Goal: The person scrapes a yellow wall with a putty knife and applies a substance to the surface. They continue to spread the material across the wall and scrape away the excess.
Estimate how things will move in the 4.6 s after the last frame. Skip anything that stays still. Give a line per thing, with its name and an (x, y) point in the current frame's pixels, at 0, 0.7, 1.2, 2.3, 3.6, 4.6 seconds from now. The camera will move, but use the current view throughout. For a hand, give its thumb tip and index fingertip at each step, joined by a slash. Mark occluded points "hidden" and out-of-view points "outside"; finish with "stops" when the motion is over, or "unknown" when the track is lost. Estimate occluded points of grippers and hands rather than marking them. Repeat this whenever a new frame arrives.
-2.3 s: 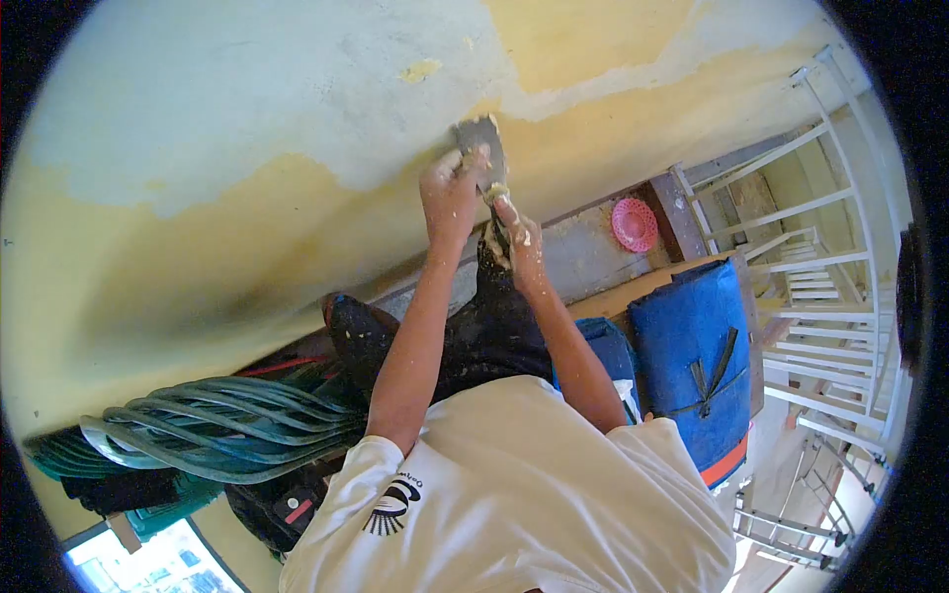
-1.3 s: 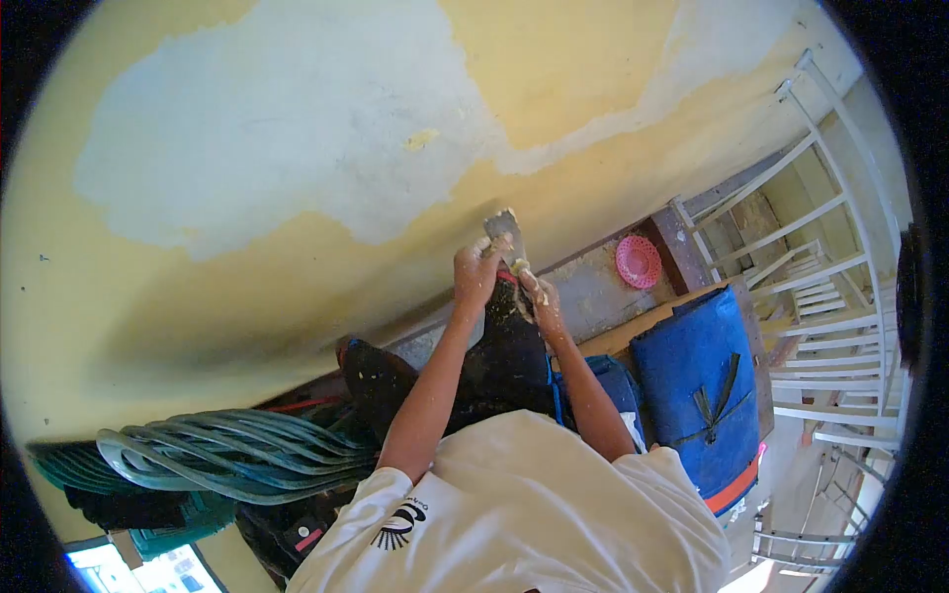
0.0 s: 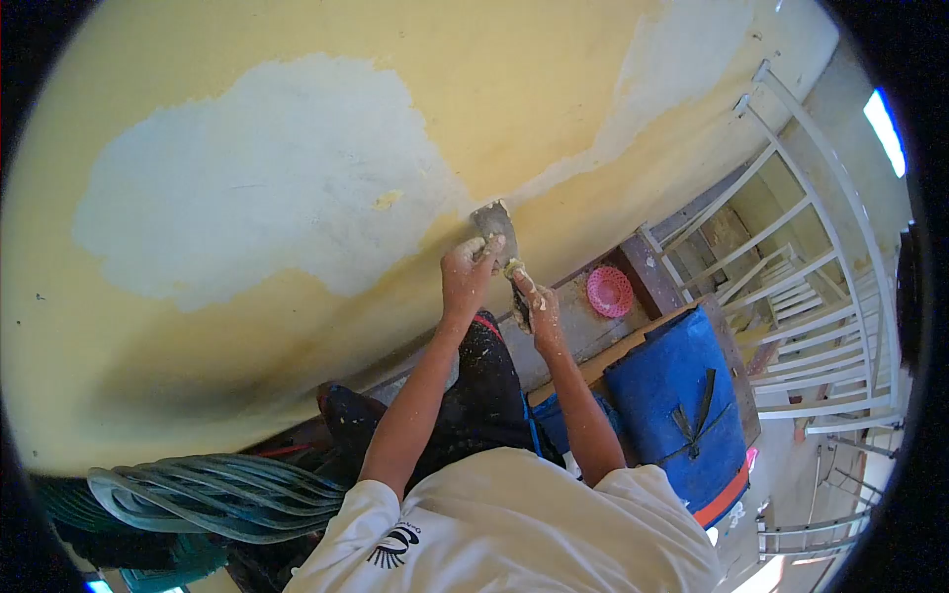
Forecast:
metal putty knife with dark handle: (507, 256) (512, 252) (519, 246) (525, 253) (547, 232) (508, 214)
left hand: (498, 238)/(495, 254) (502, 231)/(501, 253) (512, 224)/(508, 245) (521, 230)/(518, 246) (546, 209)/(542, 220) (496, 191)/(492, 210)
right hand: (520, 276)/(519, 298) (521, 277)/(520, 296) (524, 277)/(528, 281) (531, 280)/(532, 294) (556, 253)/(557, 270) (518, 255)/(512, 226)

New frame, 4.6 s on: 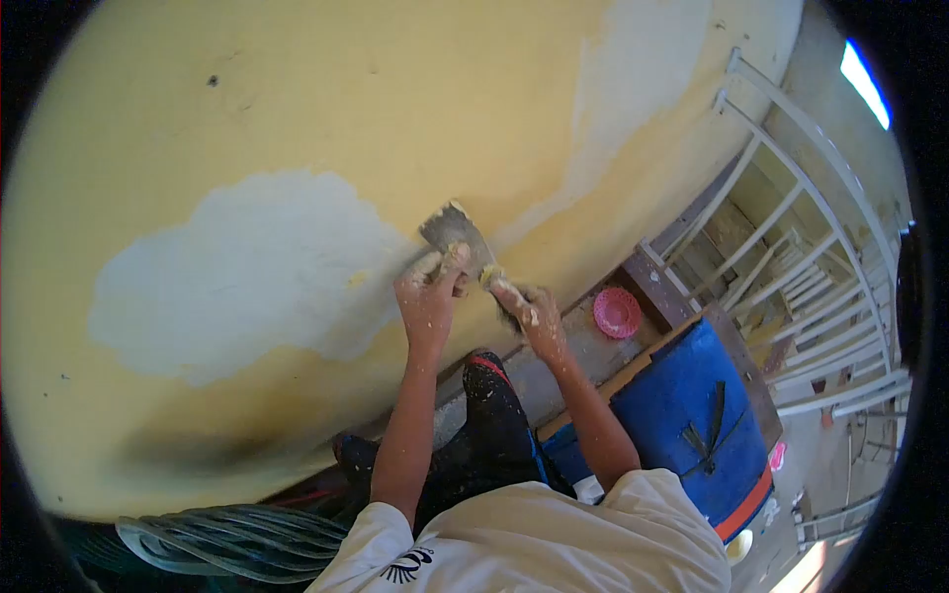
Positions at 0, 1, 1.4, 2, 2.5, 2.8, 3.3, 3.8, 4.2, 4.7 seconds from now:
metal putty knife with dark handle: (482, 265) (372, 199) (437, 391) (439, 276) (446, 205) (419, 206) (407, 208) (368, 202) (329, 230) (321, 240)
left hand: (463, 249)/(463, 265) (319, 167)/(339, 189) (401, 397)/(400, 385) (464, 362)/(486, 334) (484, 189)/(442, 192) (437, 168)/(398, 197) (424, 163)/(392, 190) (389, 158)/(367, 176) (336, 179)/(314, 197) (337, 189)/(316, 195)
right hand: (500, 302)/(491, 274) (412, 253)/(426, 278) (460, 409)/(466, 397) (503, 329)/(509, 301) (500, 249)/(510, 219) (499, 241)/(511, 207) (475, 245)/(484, 207) (428, 232)/(444, 202) (401, 267)/(420, 223) (380, 278)/(388, 235)

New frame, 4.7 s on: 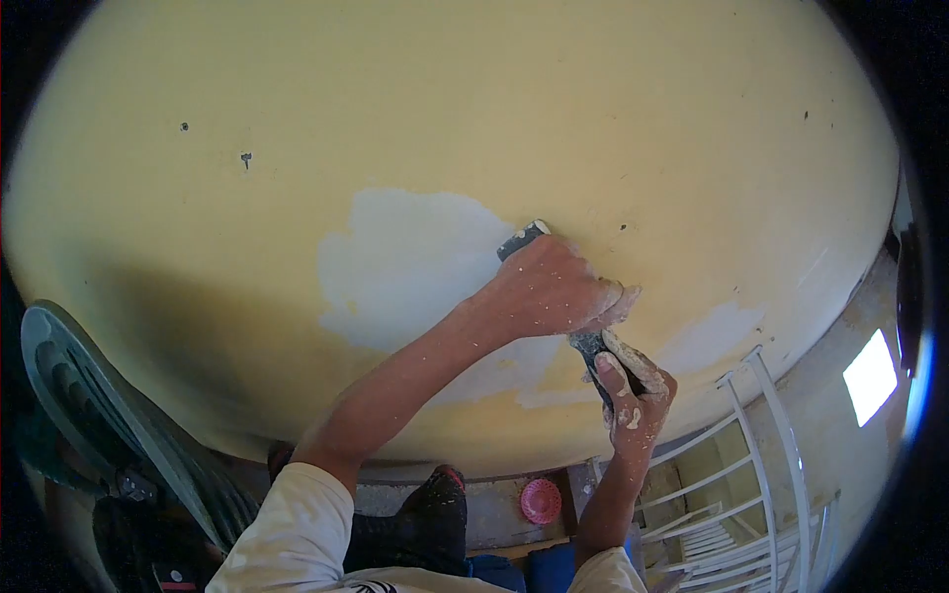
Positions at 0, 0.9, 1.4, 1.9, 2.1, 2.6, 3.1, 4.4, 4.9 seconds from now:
metal putty knife with dark handle: (571, 313) (435, 367) (432, 484) (404, 437) (401, 436) (403, 433) (402, 439) (395, 432) (396, 424)
left hand: (608, 301)/(589, 291) (447, 334)/(426, 324) (394, 512)/(384, 505) (398, 413)/(406, 412) (404, 404)/(411, 412) (405, 399)/(414, 410) (403, 407)/(410, 417) (399, 392)/(406, 399) (403, 387)/(407, 392)
right hand: (602, 357)/(608, 340) (456, 398)/(462, 368) (447, 505)/(447, 499) (403, 462)/(404, 451) (399, 459)/(398, 451) (401, 457)/(399, 450) (402, 455)/(392, 458) (391, 447)/(379, 456) (391, 443)/(381, 457)

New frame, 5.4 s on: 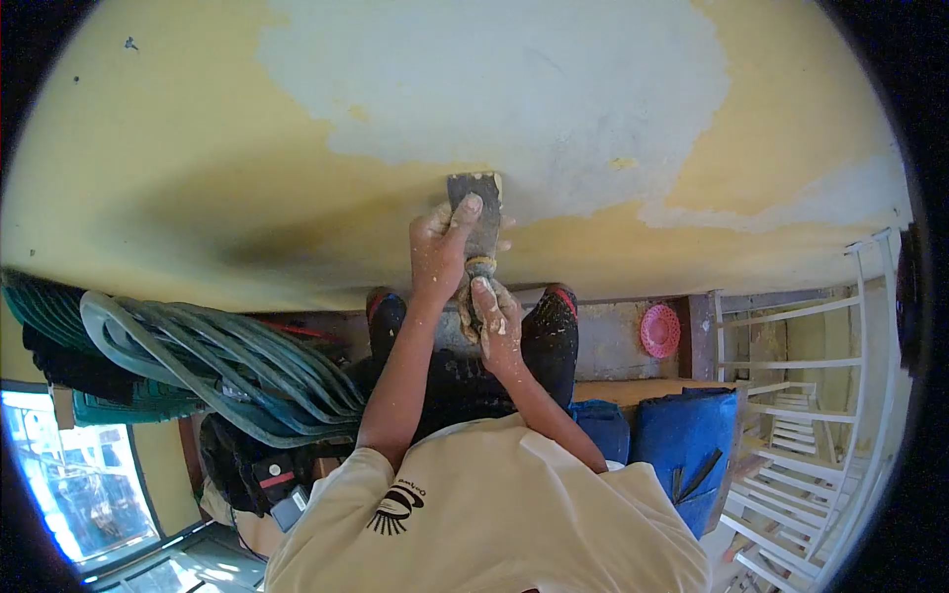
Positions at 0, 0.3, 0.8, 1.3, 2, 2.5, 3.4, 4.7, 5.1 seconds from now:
metal putty knife with dark handle: (480, 254) (482, 259) (480, 263) (483, 238) (481, 258) (483, 253) (486, 258) (464, 254) (447, 251)
left hand: (476, 201)/(489, 203) (478, 210)/(491, 212) (477, 206)/(490, 209) (477, 176)/(495, 188) (478, 201)/(496, 212) (479, 195)/(497, 208) (476, 205)/(495, 214) (454, 197)/(474, 201) (435, 190)/(459, 193)
right hand: (480, 280)/(471, 301) (481, 286)/(473, 305) (478, 286)/(467, 299) (481, 274)/(468, 289) (483, 289)/(471, 310) (483, 287)/(475, 304) (491, 292)/(482, 310) (469, 287)/(459, 307) (450, 281)/(439, 298)

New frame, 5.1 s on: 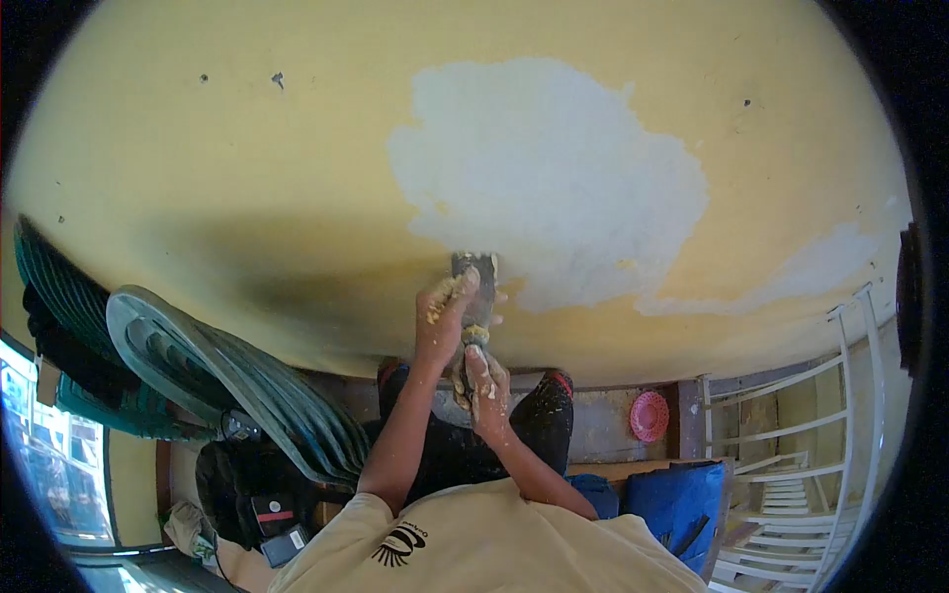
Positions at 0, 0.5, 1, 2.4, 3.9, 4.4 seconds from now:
metal putty knife with dark handle: (474, 325) (465, 334) (466, 325) (473, 334) (488, 335) (488, 339)
left hand: (473, 274)/(488, 278) (466, 283)/(479, 292) (465, 277)/(478, 281) (474, 284)/(486, 285) (493, 290)/(502, 291) (492, 292)/(504, 292)
right hand: (474, 349)/(462, 364) (463, 357)/(452, 374) (467, 347)/(453, 359) (469, 355)/(458, 365) (488, 349)/(479, 371) (486, 357)/(475, 379)

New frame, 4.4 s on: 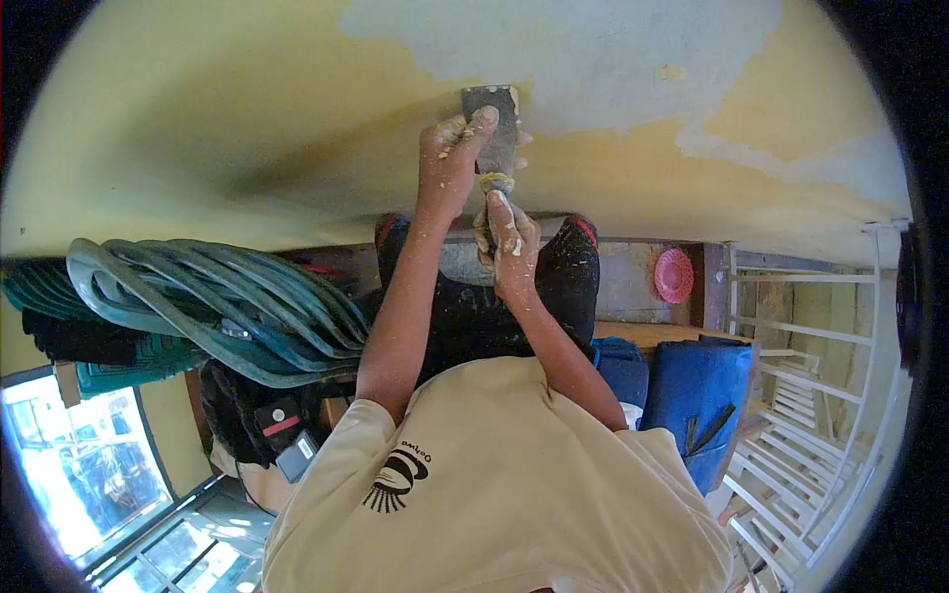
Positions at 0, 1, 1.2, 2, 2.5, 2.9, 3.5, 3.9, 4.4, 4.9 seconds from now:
metal putty knife with dark handle: (495, 170) (463, 158) (457, 153) (433, 138) (432, 167) (405, 149) (366, 119) (376, 123) (393, 147) (363, 113)
left hand: (494, 105)/(511, 109) (445, 93)/(467, 100) (447, 95)/(466, 103) (404, 76)/(433, 80) (406, 100)/(432, 102) (384, 88)/(414, 91) (333, 30)/(373, 38) (339, 41)/(378, 46) (361, 70)/(392, 71) (319, 24)/(361, 27)
right hand: (495, 195)/(484, 225) (452, 206)/(454, 208) (453, 201)/(450, 207) (438, 178)/(433, 192) (434, 192)/(429, 206) (410, 183)/(402, 202) (372, 153)/(365, 183) (384, 162)/(383, 184) (398, 189)/(392, 201) (382, 161)/(366, 170)

